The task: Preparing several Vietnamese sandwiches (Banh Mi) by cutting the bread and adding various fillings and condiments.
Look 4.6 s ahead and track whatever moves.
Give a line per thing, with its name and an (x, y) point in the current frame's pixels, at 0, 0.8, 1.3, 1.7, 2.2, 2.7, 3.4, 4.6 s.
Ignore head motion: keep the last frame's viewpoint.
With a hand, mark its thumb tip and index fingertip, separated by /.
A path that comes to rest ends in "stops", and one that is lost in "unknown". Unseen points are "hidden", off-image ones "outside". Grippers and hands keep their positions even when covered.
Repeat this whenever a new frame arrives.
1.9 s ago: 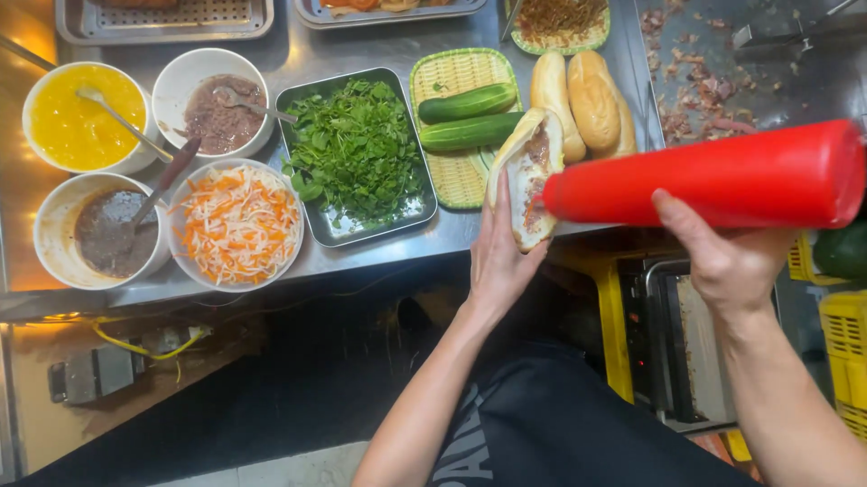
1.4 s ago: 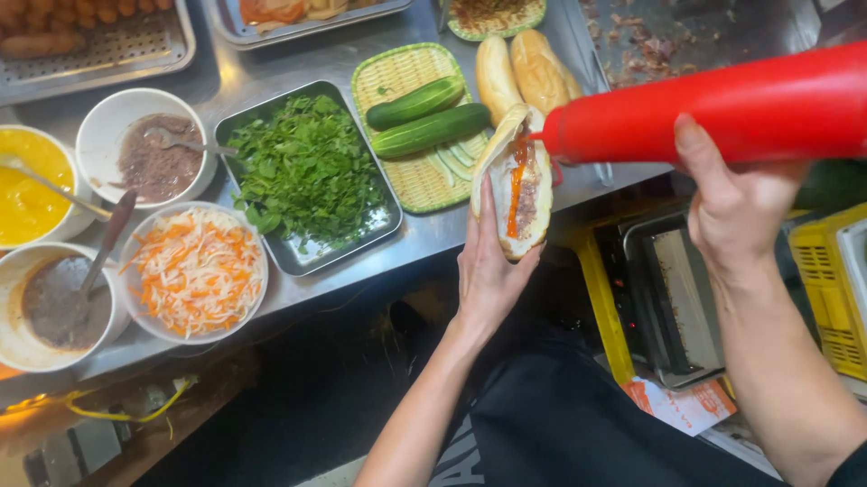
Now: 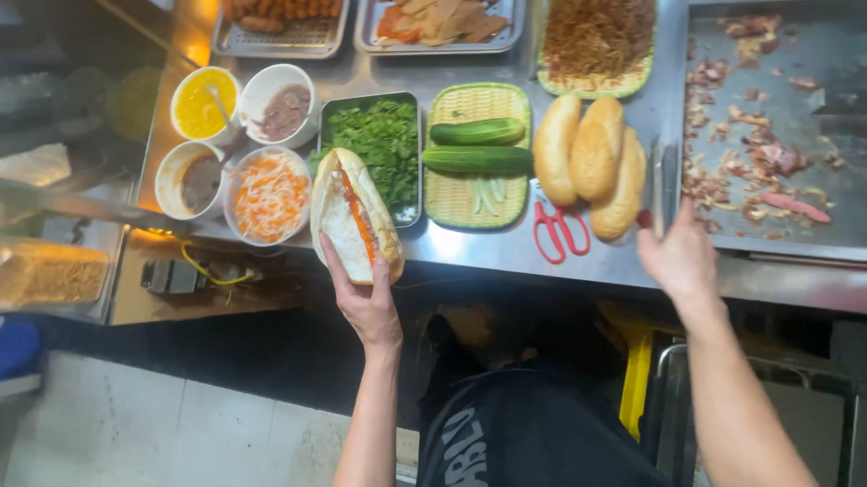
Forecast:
baguette roll: (355, 216) (225, 234) (247, 196) (248, 185) (256, 188) (260, 193) (259, 198) (246, 219)
metal tongs: (664, 187) (400, 177) (378, 176) (354, 193) (380, 233) (373, 204) (376, 230) (351, 213)
bunch of green herbs: hidden hidden (232, 160) (215, 180) (229, 204) (240, 210) (237, 204) (223, 213)
left hand: (384, 258)/(322, 234) (280, 263)/(230, 228) (300, 222)/(244, 186) (315, 219)/(244, 182) (322, 226)/(253, 185) (301, 233)/(266, 192) (305, 241)/(261, 199) (292, 256)/(254, 216)
right hand: (644, 228)/(690, 196) (361, 206)/(371, 179) (330, 220)/(343, 186) (313, 238)/(320, 201) (333, 280)/(352, 239) (326, 246)/(339, 213) (330, 271)/(340, 236) (309, 254)/(310, 220)

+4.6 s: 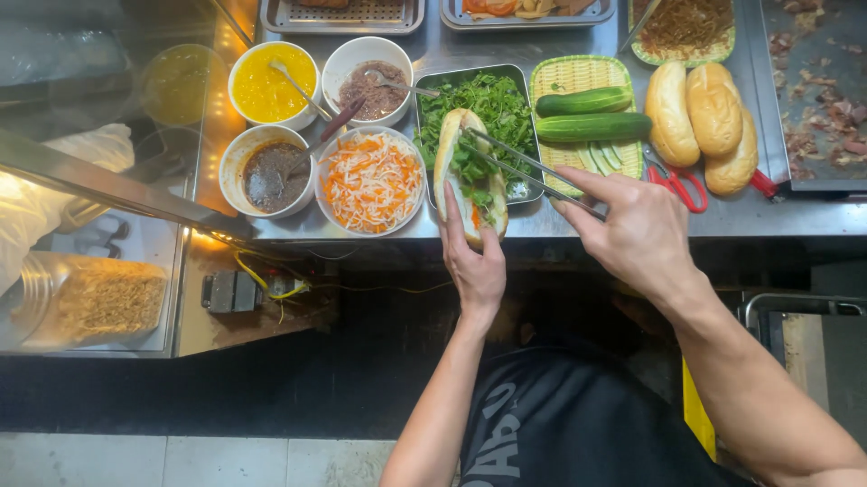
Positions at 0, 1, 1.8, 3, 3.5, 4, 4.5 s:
baguette roll: (469, 176) (557, 154) (857, 139) (807, 119) (821, 113) stops
baguette roll: (714, 108) (714, 108) (714, 108) outside (730, 95) (794, 172) outside
metal tongs: (539, 174) (702, 175) outside outside outside outside outside
bunch of green herbs: (473, 162) (560, 142) (862, 134) (816, 117) (825, 113) stops
cucumber slice: (591, 160) (626, 139) (856, 136) (812, 119) (821, 120) stops
left hand: (485, 225)/(445, 181) (589, 205)/(528, 154) outside/(826, 120) (811, 181)/(799, 114) (797, 119)/(739, 86) (846, 198)/(816, 173) outside
right hand: (559, 206)/(560, 168) (706, 212)/(704, 197) outside outside outside/(852, 182) outside outside

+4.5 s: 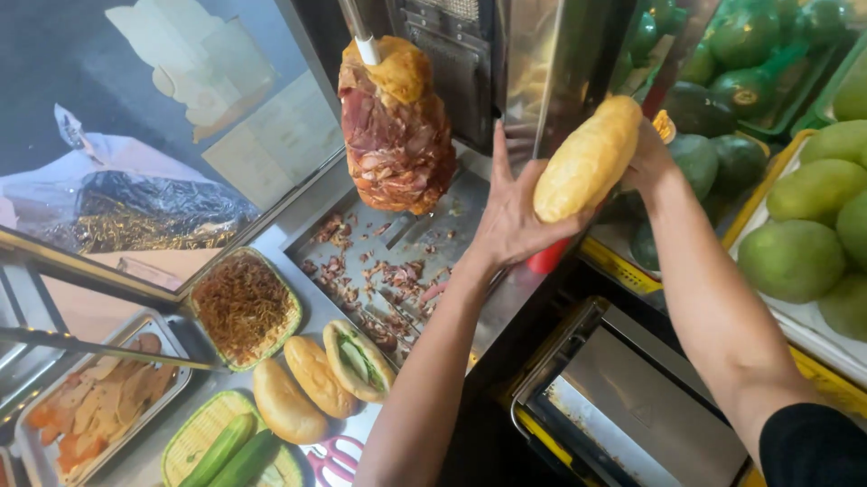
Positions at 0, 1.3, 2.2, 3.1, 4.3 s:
baguette roll: (588, 160) (581, 150) (344, 403) outside outside
left hand: (582, 220)/(553, 162) (586, 211)/(553, 158) (334, 445)/(304, 406) outside outside
right hand: (600, 125)/(593, 119) (590, 134)/(593, 119) (356, 425)/(338, 333) outside outside

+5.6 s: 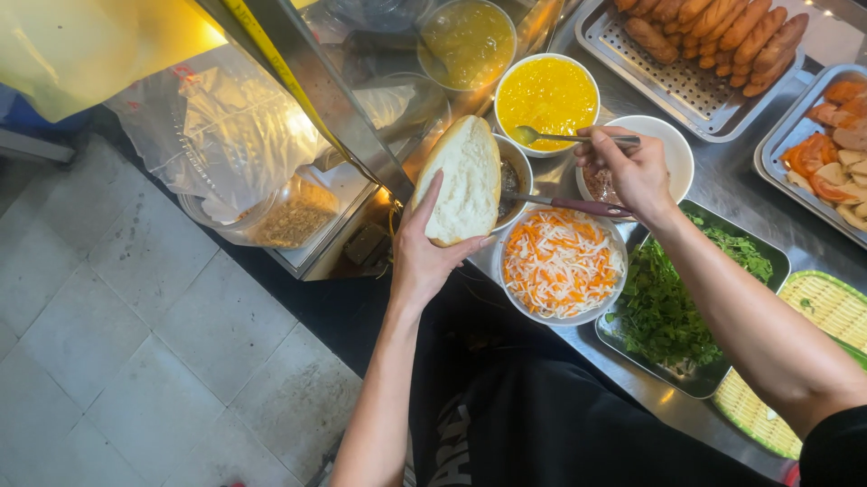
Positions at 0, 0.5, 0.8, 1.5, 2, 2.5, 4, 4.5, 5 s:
baguette roll: (459, 181) (456, 179) (471, 162) (462, 150) (477, 183) (517, 199) (644, 185) (578, 216) (799, 398)
small metal spoon: (572, 138) (572, 131) (526, 138) (520, 137) (549, 142) (560, 149) stops
long metal spoon: (646, 230) (646, 230) (646, 230) (646, 230) (657, 219) (668, 207) (654, 276) (713, 226) hidden
left hand: (488, 244)/(442, 168) (484, 239)/(437, 164) (496, 229)/(448, 140) (476, 225)/(433, 133) (491, 257)/(458, 167) (517, 267)/(494, 180) (596, 261)/(631, 155) (533, 290)/(569, 213) (725, 461)/(793, 375)
right hand: (597, 135)/(582, 135) (611, 127)/(593, 128) (573, 165)/(562, 151) (553, 184)/(542, 170) (579, 174)/(588, 137) (685, 217)/(683, 207) (728, 327)/(712, 311) (771, 250)/(748, 241) outside

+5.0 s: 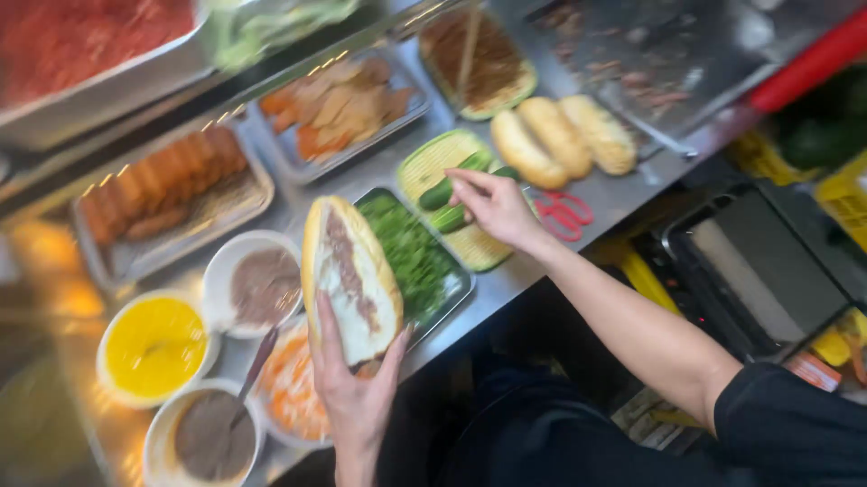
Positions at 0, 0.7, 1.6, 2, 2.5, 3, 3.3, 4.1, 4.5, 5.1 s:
red squeeze bottle: (810, 69) (849, 30) (707, 126) (692, 84) (751, 64) (751, 85) (758, 77) hidden hidden hidden
baguette roll: (351, 281) (526, 169) (541, 196) (546, 196) (452, 85) (441, 82) stops
baguette roll: (557, 137) (557, 137) (557, 137) (557, 137) (557, 137) (541, 115) (551, 105) (507, 324) outside outside
left hand: (411, 335)/(321, 290) (598, 199)/(535, 160) (581, 243)/(526, 195) (586, 239)/(528, 188) (511, 97)/(454, 64) (552, 118)/(515, 108) (550, 102)/(517, 92) (523, 341)/(469, 315) outside outside
right hand: (458, 189)/(447, 174) (842, 36)/(780, 50) (672, 154)/(699, 123) (676, 104)/(693, 73) (796, 47)/(731, 59) (778, 70)/(703, 104) (784, 93)/(730, 99) (516, 329)/(456, 269) outside outside

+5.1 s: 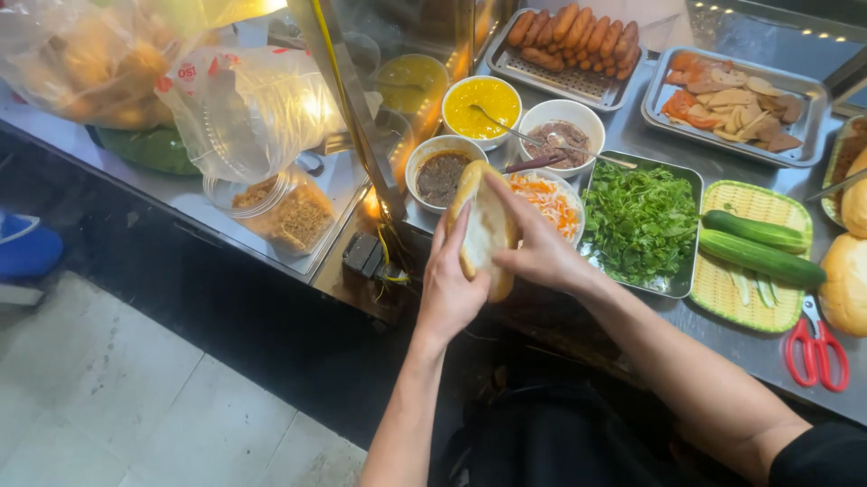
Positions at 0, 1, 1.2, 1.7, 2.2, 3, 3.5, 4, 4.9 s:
baguette roll: (482, 230) (475, 138) (454, 134) (441, 131) (441, 131) (476, 84) (447, 104) (461, 117) (495, 123)
small metal spoon: (501, 124) (501, 124) (501, 124) (508, 93) (520, 113) (533, 99) (517, 91) (500, 82) hidden
long metal spoon: (596, 156) (596, 156) (596, 156) (596, 156) (596, 156) (596, 156) (596, 156) (591, 149) (565, 170)
left hand: (478, 268)/(466, 201) (509, 168)/(449, 131) (487, 171)/(425, 131) (470, 172)/(416, 117) (470, 169)/(417, 115) (492, 147)/(462, 65) (465, 156)/(425, 82) (482, 163)/(440, 100) (510, 169)/(478, 102)
right hand: (500, 256)/(490, 176) (489, 146)/(490, 99) (502, 126)/(493, 101) (515, 78)/(510, 75) (537, 93)/(526, 100) (565, 86)/(553, 90) (552, 144)/(534, 143) (595, 153)/(613, 118) (590, 151)/(584, 147)

